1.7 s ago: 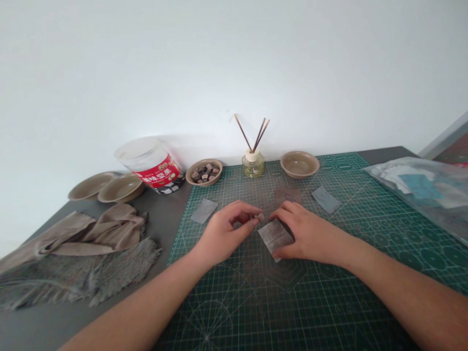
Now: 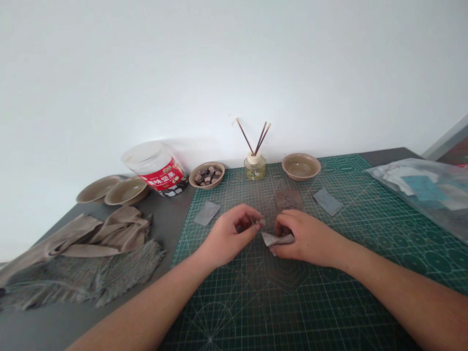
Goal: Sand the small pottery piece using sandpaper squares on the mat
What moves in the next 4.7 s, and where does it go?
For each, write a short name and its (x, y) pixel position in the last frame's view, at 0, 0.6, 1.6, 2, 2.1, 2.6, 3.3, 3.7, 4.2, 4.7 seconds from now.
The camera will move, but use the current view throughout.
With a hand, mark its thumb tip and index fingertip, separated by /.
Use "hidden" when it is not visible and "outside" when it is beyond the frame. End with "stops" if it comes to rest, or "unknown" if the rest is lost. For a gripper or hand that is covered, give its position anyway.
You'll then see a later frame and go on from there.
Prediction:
small round brown pottery piece: (262, 222) (260, 221) (260, 222) (260, 222) (261, 222) (261, 227) (263, 232) (262, 230) (261, 219) hidden
gray sandpaper square: (277, 239) (279, 223) (283, 221) (279, 219) (278, 221) (276, 225) (278, 227) (278, 227) (281, 213) (263, 225)
left hand: (262, 226)/(262, 221) (262, 224)/(260, 221) (263, 227)/(259, 223) (263, 227)/(258, 225) (263, 228)/(258, 227) (269, 237)/(265, 225) (271, 243)/(263, 232) (270, 241)/(263, 230) (265, 227)/(264, 219) (263, 229)/(256, 227)
right hand: (274, 249)/(282, 238) (276, 230)/(280, 225) (276, 219)/(281, 201) (277, 213)/(280, 215) (275, 217)/(276, 217) (271, 234)/(269, 231) (270, 236)/(262, 232) (269, 236)/(261, 232) (278, 218)/(271, 214) (271, 232)/(255, 217)

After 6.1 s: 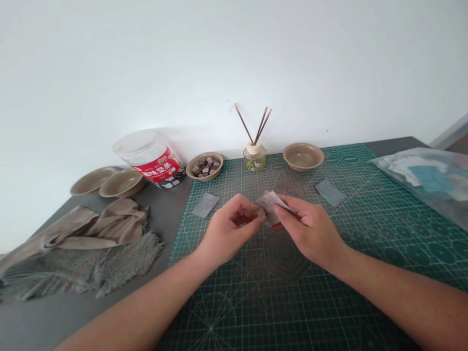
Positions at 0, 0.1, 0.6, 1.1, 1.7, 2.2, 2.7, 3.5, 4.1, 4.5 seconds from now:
small round brown pottery piece: (261, 214) (262, 213) (258, 210) (255, 211) (255, 211) (253, 209) (251, 206) (265, 218) (271, 213) (272, 219)
gray sandpaper square: (272, 207) (272, 208) (267, 212) (263, 211) (262, 214) (259, 216) (267, 208) (265, 229) stops
left hand: (266, 219)/(258, 218) (265, 218)/(258, 218) (260, 218)/(255, 219) (257, 217)/(254, 217) (259, 214)/(253, 218) (259, 214)/(251, 215) (254, 211)/(246, 215) (263, 225)/(261, 216) (263, 230)/(269, 205) (265, 234)/(270, 218)
right hand: (275, 211)/(263, 198) (273, 215)/(261, 200) (275, 224)/(259, 202) (274, 225)/(259, 202) (274, 221)/(260, 201) (274, 221)/(257, 203) (272, 216)/(263, 204) (271, 216)/(265, 217) (275, 221)/(274, 216) (273, 227)/(275, 229)

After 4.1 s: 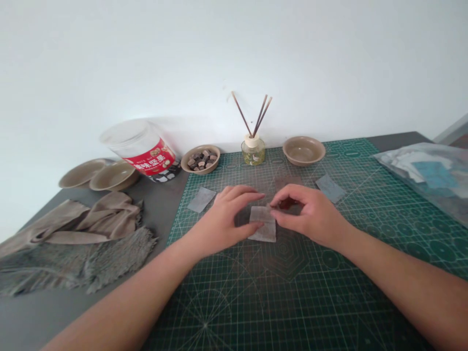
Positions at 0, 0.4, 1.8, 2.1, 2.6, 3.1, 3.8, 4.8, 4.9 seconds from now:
small round brown pottery piece: (269, 209) (270, 215) (269, 230) (278, 244) (277, 231) (282, 235) (278, 217) (267, 227) (267, 228)
left hand: (261, 226)/(267, 200) (262, 230)/(268, 213) (260, 229)/(262, 218) (262, 231)/(264, 217) (259, 225)/(260, 220) (261, 228)/(263, 217) (262, 232)/(265, 215) stops
right hand: (273, 217)/(272, 212) (270, 223)/(272, 225) (269, 251)/(271, 226) (277, 273)/(284, 234) (286, 233)/(269, 214) (291, 227)/(285, 233) (283, 217)/(284, 217) (274, 231)/(267, 232) (274, 231)/(267, 231)

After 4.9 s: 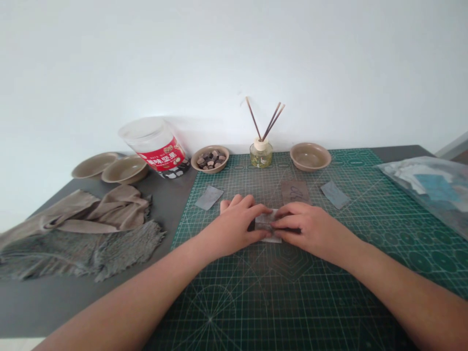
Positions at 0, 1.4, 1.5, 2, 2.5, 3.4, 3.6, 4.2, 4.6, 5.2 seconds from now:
small round brown pottery piece: (273, 228) (270, 227) (280, 215) (285, 200) (288, 193) (292, 192) (293, 191) (292, 194) (288, 199) (288, 200)
gray sandpaper square: (268, 226) (268, 226) (268, 226) (267, 227) (264, 213) (247, 181) (246, 181) (252, 189) stops
gray sandpaper square: (209, 198) (209, 198) (209, 198) (209, 198) (209, 198) (209, 198) (209, 198) (209, 198) (219, 200) (252, 210)
left hand: (269, 234)/(271, 214) (271, 240)/(270, 215) (271, 240)/(270, 215) (268, 240)/(265, 214) (263, 219)/(268, 210) (246, 184)/(241, 172) (243, 184)/(238, 177) (226, 201)/(219, 182) (223, 212)/(225, 194) (254, 211)/(251, 209)
right hand: (280, 232)/(273, 232) (278, 233)/(276, 236) (281, 228)/(279, 232) (288, 204)/(285, 201) (295, 196)/(293, 193) (296, 196)/(294, 193) (297, 195)/(296, 192) (296, 197)/(295, 196) (292, 203)/(291, 201) (292, 207)/(290, 203)

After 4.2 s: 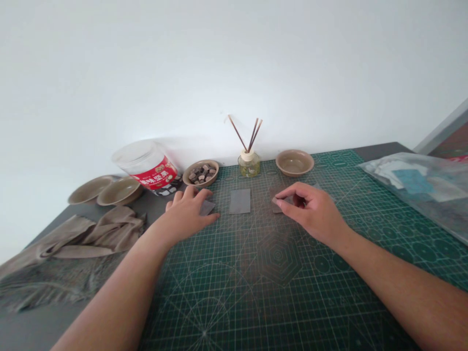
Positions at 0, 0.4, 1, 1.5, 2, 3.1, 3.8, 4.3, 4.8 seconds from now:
small round brown pottery piece: (275, 201) (272, 206) (272, 208) (268, 220) (256, 230) (252, 217) stops
gray sandpaper square: (205, 207) (211, 213) (239, 221) (256, 236) (258, 242) (273, 216) (271, 222) (271, 228) (273, 217)
left hand: (218, 213)/(211, 195) (215, 224)/(216, 206) (241, 221)/(237, 219) (245, 237)/(257, 240) (258, 235)/(258, 235) (256, 228)/(257, 215) (258, 227)/(252, 221) stops
right hand: (279, 204)/(278, 202) (275, 210)/(275, 208) (275, 214)/(273, 210) (273, 229)/(267, 218) (262, 241)/(255, 230) (263, 220)/(266, 217) (259, 230)/(258, 231) (265, 231)/(263, 230) (267, 223)/(263, 217)

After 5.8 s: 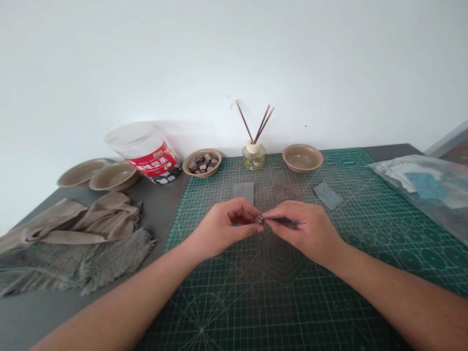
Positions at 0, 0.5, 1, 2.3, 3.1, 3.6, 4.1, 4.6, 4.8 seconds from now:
right hand: (271, 222)/(262, 221) (270, 227)/(262, 227) (269, 229)/(261, 227) (270, 227)/(258, 220) (270, 229)/(255, 225) stops

